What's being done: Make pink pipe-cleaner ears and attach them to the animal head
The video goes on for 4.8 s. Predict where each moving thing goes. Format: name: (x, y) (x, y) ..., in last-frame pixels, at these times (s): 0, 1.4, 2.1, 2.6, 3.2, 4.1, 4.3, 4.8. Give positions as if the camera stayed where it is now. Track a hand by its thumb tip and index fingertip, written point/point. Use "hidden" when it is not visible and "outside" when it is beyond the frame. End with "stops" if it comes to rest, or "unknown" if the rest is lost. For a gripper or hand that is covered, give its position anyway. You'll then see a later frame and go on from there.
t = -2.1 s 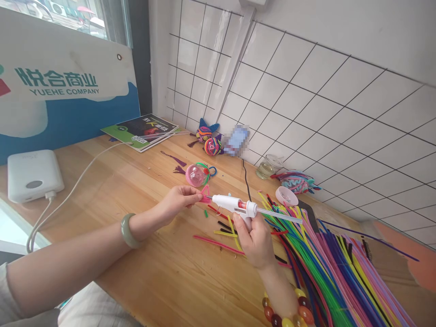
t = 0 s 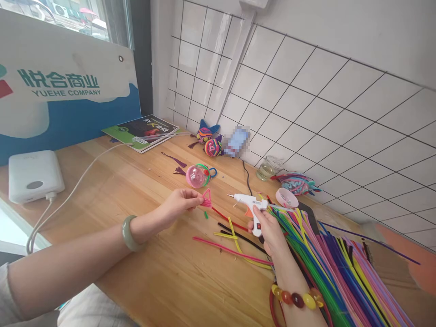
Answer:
pink pipe-cleaner ear: (206, 199) (208, 205) (212, 216) (213, 218) stops
short pink pipe-cleaner piece: (211, 243) (222, 225) (227, 225) (228, 228) stops
left hand: (206, 199)/(205, 203) (207, 204)/(206, 207) (213, 215)/(209, 217) stops
right hand: (254, 206)/(251, 212) (222, 225)/(213, 221) (221, 222)/(215, 224) (221, 223)/(214, 227) (222, 223)/(214, 227) (223, 223)/(217, 230) stops

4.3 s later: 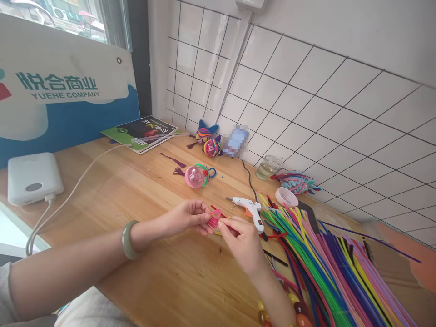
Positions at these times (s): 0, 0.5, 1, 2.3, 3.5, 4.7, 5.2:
left hand: (214, 216)/(212, 218) (213, 217)/(211, 218) (212, 211)/(213, 218) (214, 225)/(210, 221) (213, 227)/(209, 222) (212, 224)/(212, 224) (211, 224)/(216, 227)
right hand: (222, 223)/(217, 231) (222, 223)/(217, 232) (221, 223)/(218, 236) (220, 225)/(214, 235) (219, 226)/(214, 236) (219, 228)/(217, 242) (220, 228)/(215, 241)

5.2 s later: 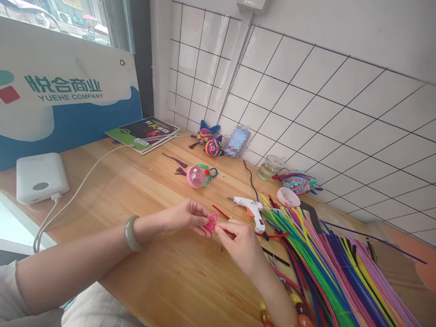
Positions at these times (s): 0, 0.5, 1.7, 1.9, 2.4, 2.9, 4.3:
pink pipe-cleaner ear: (211, 223) (210, 224) (210, 223) (210, 224) (209, 222) (209, 224) (202, 239)
short pink pipe-cleaner piece: (227, 232) (226, 231) (225, 231) (225, 231) (226, 231) (225, 232) (207, 233)
left hand: (213, 223)/(217, 226) (212, 222)/(219, 225) (213, 227)/(219, 223) (213, 232)/(220, 227) (213, 231)/(219, 227) (214, 225)/(219, 226) (202, 243)/(207, 237)
right hand: (221, 227)/(217, 239) (221, 227)/(216, 239) (219, 227)/(212, 233) (220, 227)/(212, 233) (219, 227)/(212, 231) (218, 227)/(211, 231) (208, 242)/(206, 246)

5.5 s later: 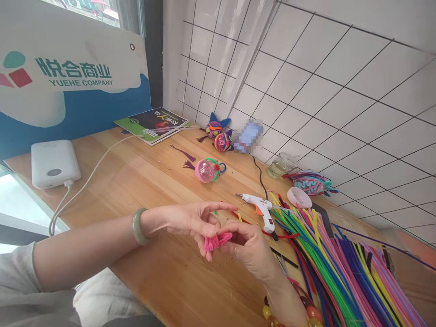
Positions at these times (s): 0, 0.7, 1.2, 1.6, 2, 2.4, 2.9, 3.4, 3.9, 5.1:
pink pipe-cleaner ear: (216, 242) (227, 215) (224, 214) (224, 212) (222, 215) (223, 216) (222, 217) (220, 216) (220, 221) (218, 232)
short pink pipe-cleaner piece: (225, 237) (231, 215) (229, 211) (229, 210) (228, 211) (228, 212) (228, 212) (226, 211) (226, 215) (226, 226)
left hand: (217, 238)/(238, 211) (224, 218)/(224, 220) (224, 212)/(225, 216) (225, 216)/(228, 215) (225, 210)/(225, 218) (225, 211)/(225, 219) (225, 210)/(224, 217) (223, 210)/(222, 218) (223, 213)/(222, 221) (222, 226)/(221, 233)
right hand: (219, 246)/(217, 237) (229, 219)/(224, 215) (228, 217)/(226, 224) (230, 216)/(225, 219) (227, 217)/(224, 221) (226, 218)/(225, 224) (225, 218)/(224, 223) (227, 220)/(223, 222) (227, 223)/(222, 227) (221, 230)/(229, 224)

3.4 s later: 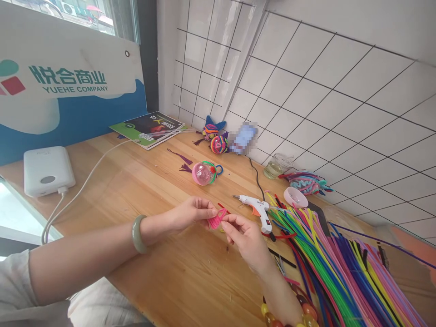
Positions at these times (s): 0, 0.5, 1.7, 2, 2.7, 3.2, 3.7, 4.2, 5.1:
pink pipe-cleaner ear: (217, 219) (217, 223) (215, 235) (217, 230) (218, 221) (215, 223) (216, 222) (216, 223) (215, 228)
short pink pipe-cleaner piece: (223, 213) (223, 218) (223, 228) (224, 226) (228, 231) hidden hidden hidden hidden
left hand: (220, 213)/(219, 220) (219, 216)/(219, 223) (219, 228)/(218, 236) (222, 226)/(220, 235) (221, 219)/(222, 223) (223, 217)/(220, 225) (223, 215)/(222, 224) (221, 218)/(220, 225) (220, 222)/(220, 229)
right hand: (224, 222)/(220, 224) (224, 225)/(219, 229) (218, 232)/(226, 226) (222, 228)/(225, 227) (224, 220)/(221, 215) (222, 221)/(218, 220) (223, 221)/(221, 227) (222, 222)/(220, 227) (222, 228)/(220, 232)

